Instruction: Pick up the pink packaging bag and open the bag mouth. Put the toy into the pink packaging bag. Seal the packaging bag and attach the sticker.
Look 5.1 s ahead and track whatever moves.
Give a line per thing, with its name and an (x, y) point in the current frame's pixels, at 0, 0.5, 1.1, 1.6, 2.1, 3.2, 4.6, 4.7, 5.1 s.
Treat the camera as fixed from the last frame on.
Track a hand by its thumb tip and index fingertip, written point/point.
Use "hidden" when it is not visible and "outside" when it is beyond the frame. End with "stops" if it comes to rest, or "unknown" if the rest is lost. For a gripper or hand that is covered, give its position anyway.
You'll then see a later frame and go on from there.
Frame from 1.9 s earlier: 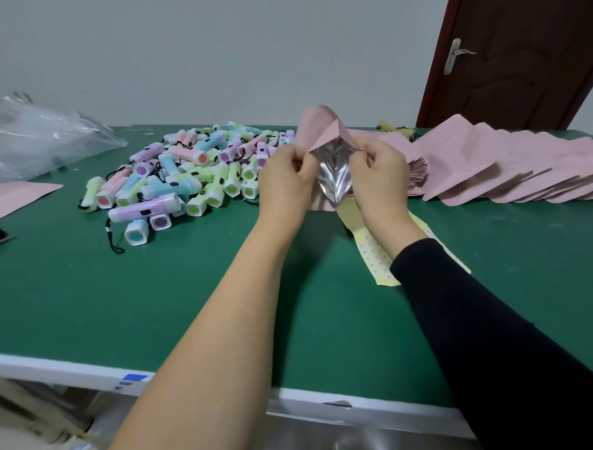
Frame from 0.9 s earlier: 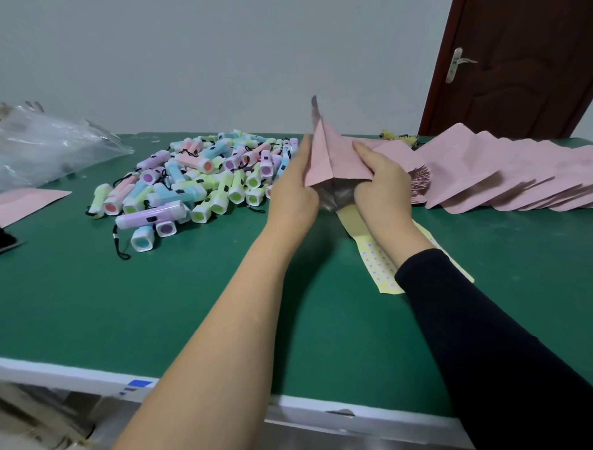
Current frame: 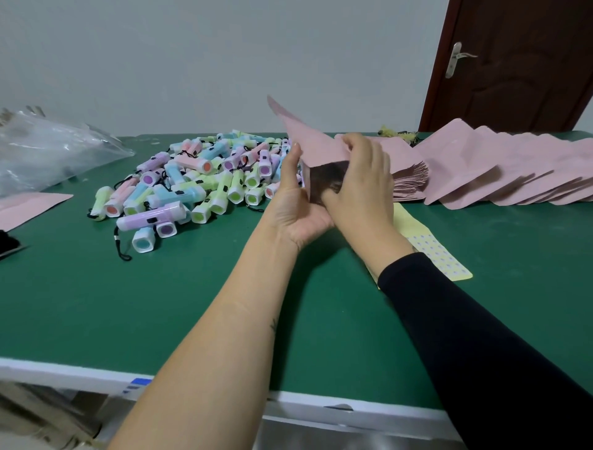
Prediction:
pink zip packaging bag: (317, 153) (347, 158) (288, 152) (236, 158) (235, 157) (293, 149) (316, 179) stops
pink toy flashlight: (274, 189) (274, 189) (282, 181) (286, 177) hidden (294, 161) hidden hidden hidden
left hand: (308, 140)/(350, 155) (349, 156)/(373, 183) (276, 139)/(313, 147) (198, 149)/(258, 149) (196, 148)/(257, 146) (267, 145)/(324, 159) (296, 165)/(294, 172) (297, 168)/(297, 172) (294, 164)/(301, 174)
right hand: (329, 183)/(344, 142) (333, 146)/(344, 140) (301, 182)/(284, 180) (288, 202)/(275, 186) (276, 191)/(271, 177) (300, 164)/(302, 164) (340, 164)/(334, 163) (334, 165)/(331, 165) (335, 169)/(332, 166)

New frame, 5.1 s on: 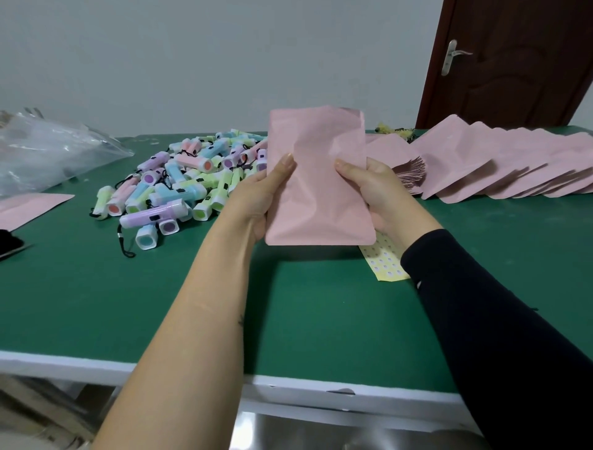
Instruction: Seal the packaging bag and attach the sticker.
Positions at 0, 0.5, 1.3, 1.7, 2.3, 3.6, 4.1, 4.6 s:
pink zip packaging bag: (318, 176) (314, 188) (316, 196) (313, 208) (312, 212) (325, 226) (322, 237) (320, 241)
left hand: (293, 160)/(301, 170) (304, 171)/(302, 175) (308, 179)/(304, 185) (311, 193)/(304, 190) (308, 193)/(296, 180) (289, 180)/(283, 189) (305, 184)/(292, 193) (305, 176)/(302, 186)
right hand: (333, 164)/(331, 162) (320, 176)/(322, 172) (318, 179)/(319, 180) (312, 195)/(317, 194) (311, 196)/(316, 192) (318, 207)/(333, 203) (310, 216)/(312, 210) (305, 222)/(306, 213)

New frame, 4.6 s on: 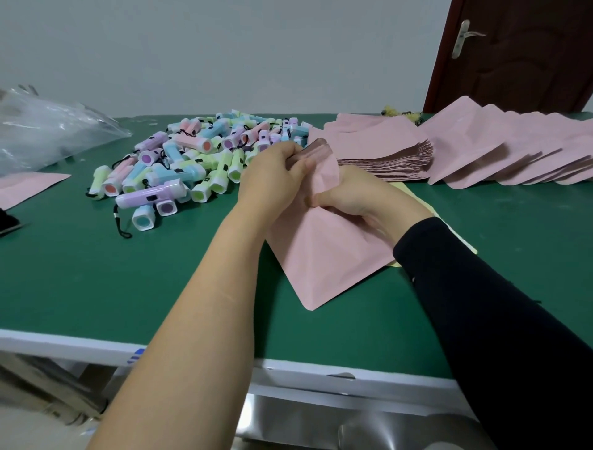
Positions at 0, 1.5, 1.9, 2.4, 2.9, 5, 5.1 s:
pink zip packaging bag: (322, 225) (326, 203) (331, 197) (290, 214) (275, 213) hidden hidden
yellow sticker sheet: (417, 218) (417, 218) (417, 218) (399, 222) (395, 222) (387, 228) (387, 228)
left hand: (308, 157)/(304, 166) (282, 139)/(267, 170) (288, 161)/(292, 163) (262, 157)/(260, 140) (370, 228)/(356, 204) unknown
right hand: (307, 205)/(308, 195) (346, 141)/(343, 143) (363, 147)/(358, 147) (388, 214)/(372, 196) (371, 203)/(369, 193) (360, 140)/(360, 131) (362, 140)/(362, 132)

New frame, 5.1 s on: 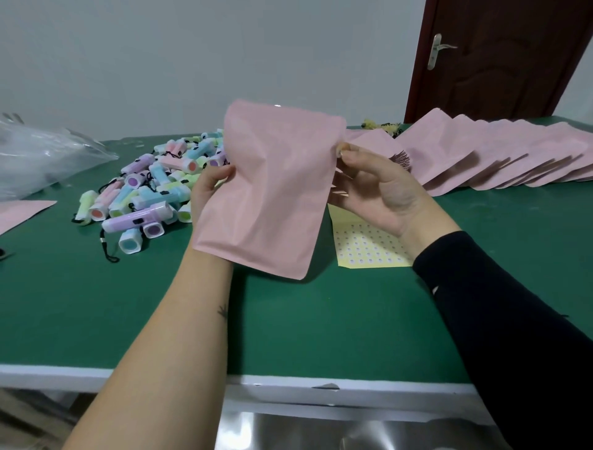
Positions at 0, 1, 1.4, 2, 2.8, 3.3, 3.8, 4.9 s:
pink zip packaging bag: hidden hidden (287, 193) (295, 188) (323, 186) (291, 164) (319, 174) (426, 135)
small round sticker: (339, 148) (320, 170) (323, 168) (332, 160) (338, 147) (275, 126) (296, 143) hidden
right hand: (335, 158)/(334, 151) (322, 169)/(322, 169) (325, 166)/(323, 169) (333, 156)/(337, 146) (328, 170)/(332, 168) (318, 178)/(317, 173) (344, 190)/(343, 179) (426, 164)/(429, 163)

